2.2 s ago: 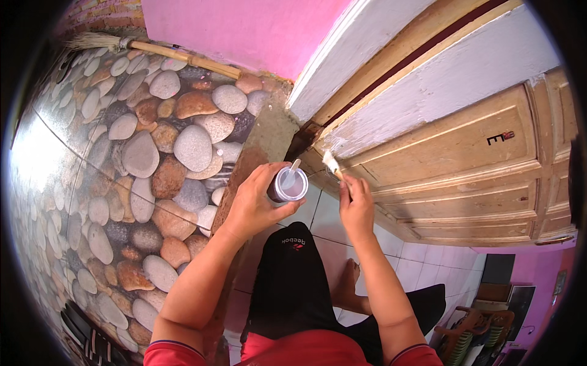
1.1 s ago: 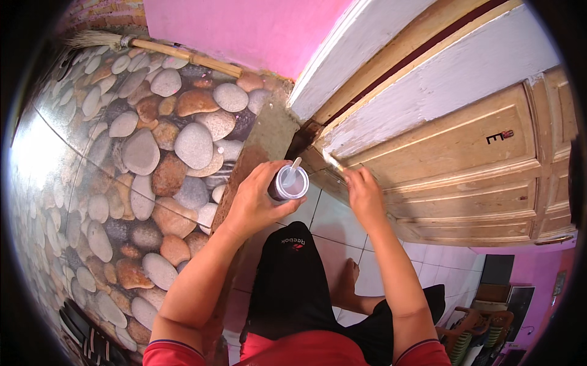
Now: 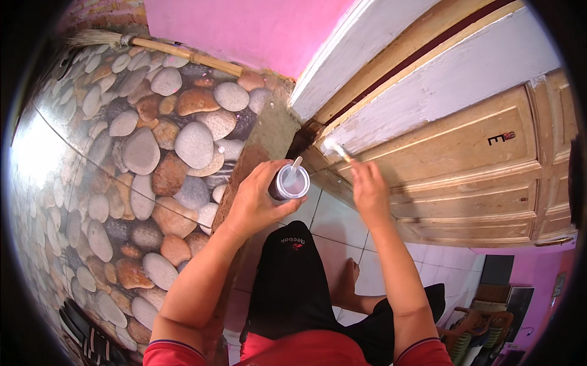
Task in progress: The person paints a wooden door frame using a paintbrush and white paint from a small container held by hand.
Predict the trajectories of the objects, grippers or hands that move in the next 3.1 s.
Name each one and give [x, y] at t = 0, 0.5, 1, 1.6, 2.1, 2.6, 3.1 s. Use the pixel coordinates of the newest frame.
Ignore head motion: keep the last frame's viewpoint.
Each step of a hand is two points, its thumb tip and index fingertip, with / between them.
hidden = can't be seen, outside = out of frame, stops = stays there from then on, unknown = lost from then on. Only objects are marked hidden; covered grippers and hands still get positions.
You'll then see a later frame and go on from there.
wooden-handled paintbrush: [345, 156] [340, 157] [340, 153] [361, 144] [364, 147] [365, 151] [361, 157]
right hand: [353, 174]/[353, 165] [346, 175]/[346, 166] [348, 172]/[347, 162] [369, 166]/[370, 155] [373, 169]/[371, 157] [373, 172]/[372, 159] [372, 177]/[371, 164]

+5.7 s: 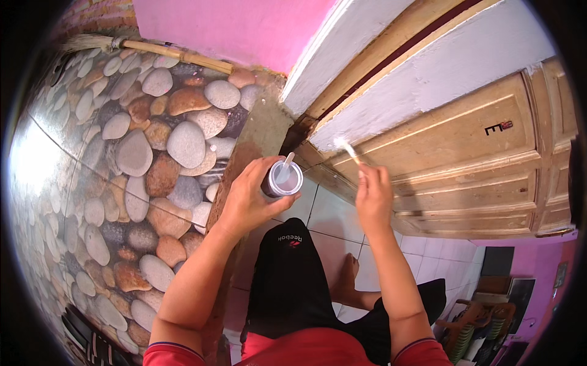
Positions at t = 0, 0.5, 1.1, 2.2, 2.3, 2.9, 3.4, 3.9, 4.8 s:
wooden-handled paintbrush: [354, 156] [379, 151] [332, 202] [334, 194] [335, 194] [358, 183] [359, 159] [338, 164] [335, 173]
right hand: [360, 177]/[360, 169] [384, 175]/[384, 166] [348, 215]/[346, 205] [356, 199]/[347, 196] [357, 199]/[347, 196] [374, 195]/[367, 188] [366, 179]/[368, 169] [348, 182]/[346, 172] [343, 188]/[342, 178]

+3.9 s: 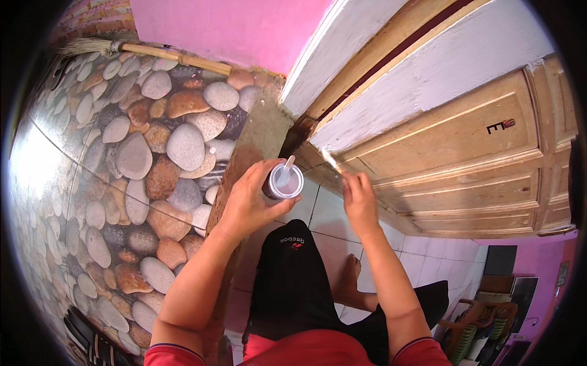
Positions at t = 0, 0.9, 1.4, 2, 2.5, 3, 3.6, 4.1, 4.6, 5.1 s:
wooden-handled paintbrush: [336, 166] [333, 175] [340, 172] [350, 169] [360, 167] [429, 152] [436, 143] [378, 187] [324, 200] [331, 192]
right hand: [346, 183]/[344, 173] [341, 189]/[340, 180] [352, 192]/[351, 181] [363, 189]/[363, 176] [373, 191]/[373, 178] [433, 183]/[441, 167] [437, 173]/[444, 158] [394, 208]/[396, 196] [338, 213]/[340, 200] [348, 207]/[347, 198]

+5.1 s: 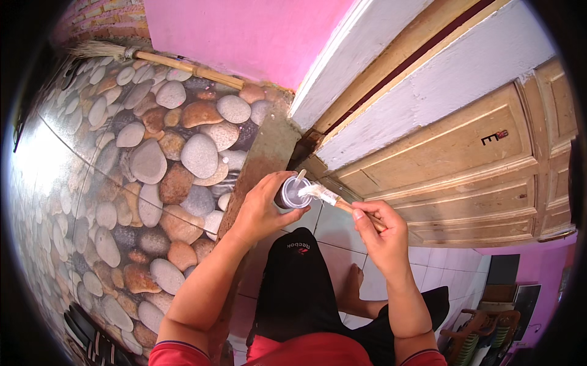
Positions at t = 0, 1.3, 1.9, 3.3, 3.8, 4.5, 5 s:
wooden-handled paintbrush: [338, 201] [416, 147] [411, 141] [396, 154] [388, 164] [398, 147] [394, 149]
right hand: [354, 215]/[353, 207] [421, 172]/[423, 165] [422, 169]/[425, 152] [412, 176]/[410, 161] [404, 186]/[402, 172] [414, 172]/[414, 157] [404, 172]/[402, 157]

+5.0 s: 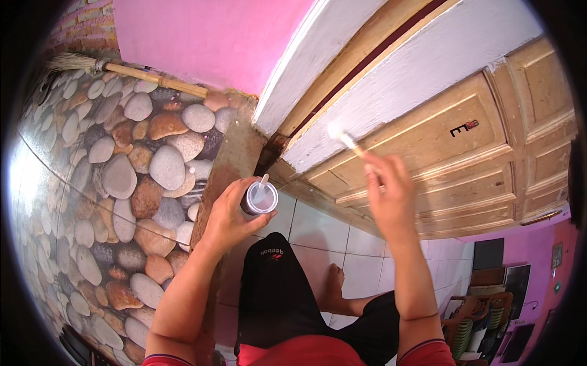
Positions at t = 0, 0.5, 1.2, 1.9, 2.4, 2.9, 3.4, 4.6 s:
wooden-handled paintbrush: [355, 147] [344, 167] [389, 152] [348, 176] [293, 188] [287, 188] [292, 195] [278, 199]
right hand: [367, 170]/[364, 155] [362, 186]/[360, 173] [397, 178]/[398, 164] [362, 197]/[362, 185] [299, 198]/[297, 193] [298, 199]/[296, 191] [297, 202]/[298, 195] [284, 204]/[276, 205]

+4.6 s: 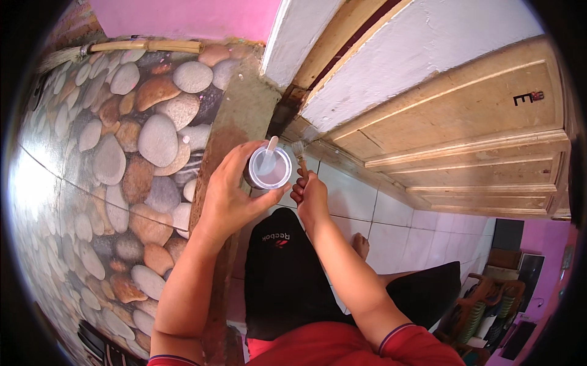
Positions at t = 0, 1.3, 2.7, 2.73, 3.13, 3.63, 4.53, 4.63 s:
wooden-handled paintbrush: [302, 163] [324, 147] [309, 143] [307, 151] [293, 147] [304, 136] [306, 153] [308, 151]
right hand: [308, 169]/[299, 169] [330, 156]/[316, 149] [318, 159]/[305, 153] [316, 163]/[303, 158] [294, 150]/[291, 151] [312, 144]/[300, 137] [311, 157]/[303, 155] [314, 155]/[304, 154]

